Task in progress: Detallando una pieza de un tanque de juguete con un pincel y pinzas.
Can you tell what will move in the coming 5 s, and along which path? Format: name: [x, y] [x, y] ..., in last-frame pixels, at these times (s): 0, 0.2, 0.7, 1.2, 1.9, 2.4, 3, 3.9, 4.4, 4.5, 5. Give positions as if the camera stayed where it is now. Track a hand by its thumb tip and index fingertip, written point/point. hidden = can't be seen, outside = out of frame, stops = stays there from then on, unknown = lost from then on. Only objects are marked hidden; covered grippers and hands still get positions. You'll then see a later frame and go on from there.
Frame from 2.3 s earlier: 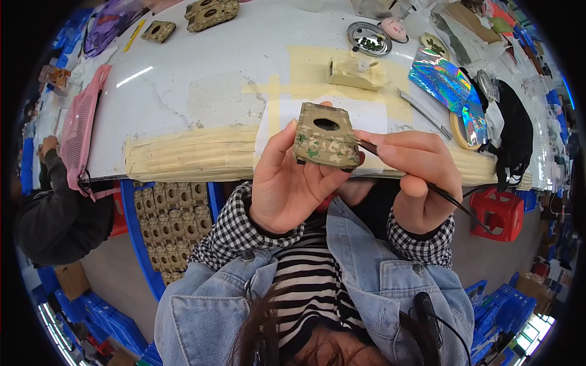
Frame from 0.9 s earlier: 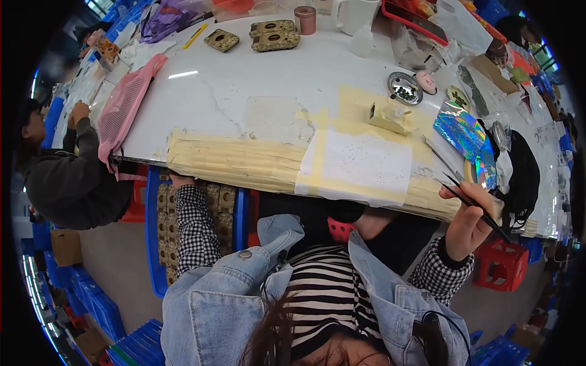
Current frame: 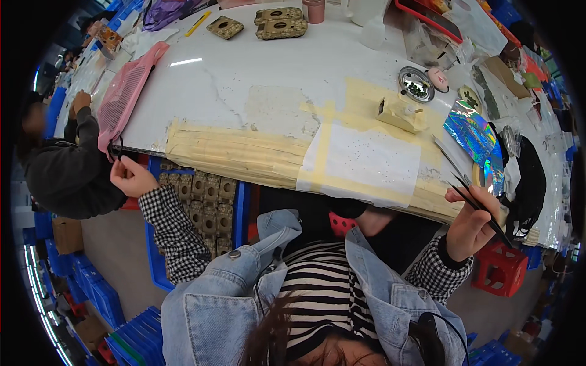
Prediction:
camouflage toy tank hull: [224, 27] [224, 27] [216, 34] [249, 75] [346, 130] [364, 148] [358, 148] [350, 147] [321, 131] [314, 128] [311, 123]
black tweezers: [482, 210] [485, 223] [481, 221] [461, 160] [436, 131] [462, 178] [443, 177] [456, 148] [457, 157] [448, 174] [418, 162]
thin glue applicator with wooden handle: [418, 111] [418, 111] [418, 111] [418, 111] [417, 109] [432, 155] [411, 161] [433, 111] [416, 111] stops
left hand: [125, 155]/[119, 162] [186, 51]/[172, 45] [218, 22]/[194, 25] [220, 66]/[253, 58] [308, 111]/[349, 101] [329, 124]/[367, 116] unknown
right hand: [487, 221]/[476, 184] [485, 222]/[478, 188] [476, 220]/[466, 216] [447, 140]/[447, 130] [419, 114]/[426, 107] [435, 159]/[442, 149] [414, 161]/[419, 154] [444, 112]/[448, 115] [451, 138]/[449, 117] [445, 163]/[447, 133] [394, 158]/[392, 150]

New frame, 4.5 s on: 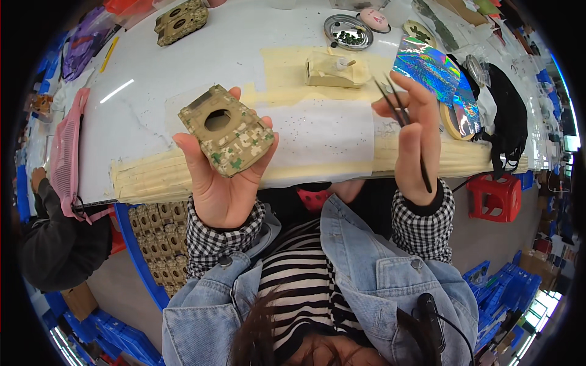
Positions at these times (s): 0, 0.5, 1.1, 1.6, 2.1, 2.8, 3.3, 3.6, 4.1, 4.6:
camouflage toy tank hull: [225, 129] [226, 122] [232, 126] [232, 126] [241, 131] [257, 140] [260, 154] [265, 162] [267, 164] [277, 176]
black tweezers: [409, 130] [369, 123] [364, 119] [360, 119] [362, 119] [377, 108] [387, 113] [388, 117] [388, 122] [402, 124]
left hand: [167, 144]/[237, 93] [173, 136]/[235, 89] stops
right hand: [402, 118]/[397, 80] [339, 125]/[334, 116] [334, 121]/[330, 115] [332, 122]/[326, 112] [331, 122]/[326, 114] [354, 105]/[342, 101] [376, 107]/[353, 96] [373, 112]/[351, 100] [374, 119]/[352, 105] [394, 113]/[362, 108]

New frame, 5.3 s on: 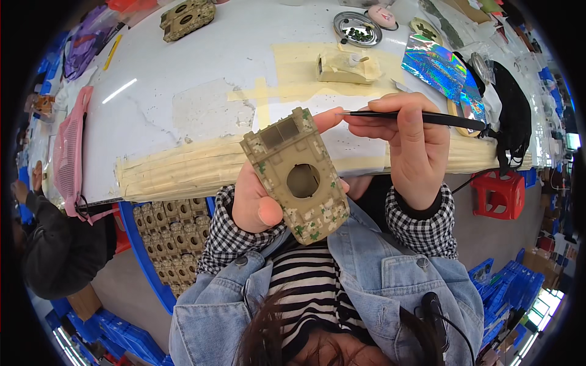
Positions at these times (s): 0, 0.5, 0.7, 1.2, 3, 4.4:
camouflage toy tank hull: [293, 170] [294, 169] [291, 154] [304, 140] [303, 140] [298, 133]
black tweezers: [417, 116] [416, 113] [422, 122] [403, 170] hidden [404, 85]
right hand: [411, 104]/[373, 104] [416, 103]/[375, 102] [427, 116]/[382, 107] [361, 175]/[348, 152] unknown

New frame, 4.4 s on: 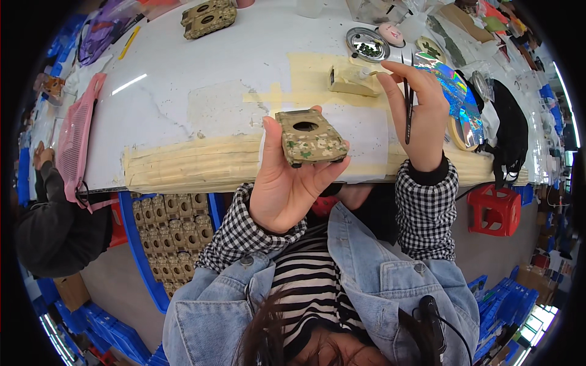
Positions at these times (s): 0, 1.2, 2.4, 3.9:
camouflage toy tank hull: [309, 136] hidden [275, 134] [290, 134]
black tweezers: [408, 99] [393, 137] [421, 139] [403, 148]
thin glue applicator with wooden handle: [373, 73] [346, 129] [371, 74] [371, 74]
right hand: [384, 79]/[390, 68] [353, 128]/[353, 117] [405, 130]/[419, 97] [383, 150]/[373, 146]

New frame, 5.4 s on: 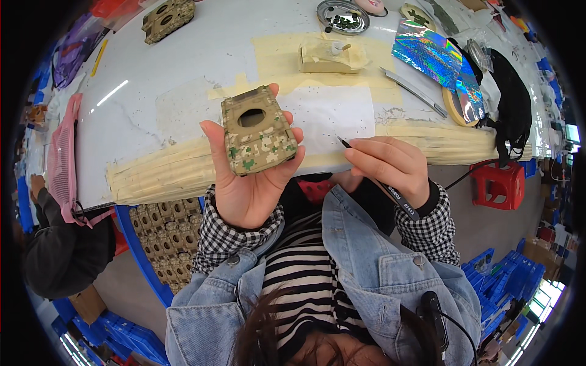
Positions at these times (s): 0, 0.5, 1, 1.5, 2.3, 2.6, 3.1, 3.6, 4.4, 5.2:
black tweezers: [378, 179] [377, 179] [377, 178] [376, 177] [380, 177] [377, 176] [377, 177] [383, 175] [376, 180] [389, 171]

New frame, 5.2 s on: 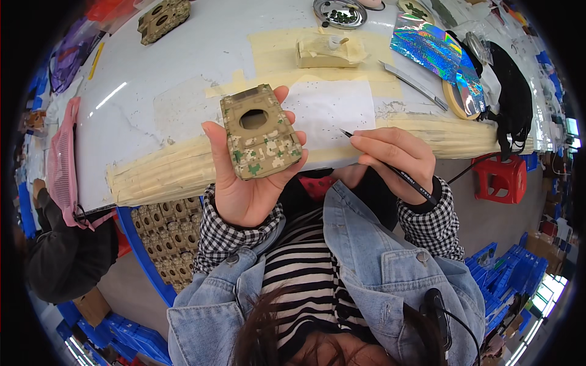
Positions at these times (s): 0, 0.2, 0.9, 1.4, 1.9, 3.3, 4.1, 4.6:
camouflage toy tank hull: [260, 131] [261, 131] [273, 137] [282, 142] [295, 156] [302, 175] [306, 181] [305, 180]
black tweezers: [390, 166] [382, 171] [380, 171] [413, 120] [409, 111] [418, 114] [414, 114] [413, 113]
right hand: [362, 162]/[358, 140] [358, 164]/[356, 144] [357, 162]/[354, 143] [399, 114]/[380, 107] [384, 105]/[368, 99] [416, 102]/[379, 100] [409, 102]/[373, 102] [410, 100]/[373, 101]

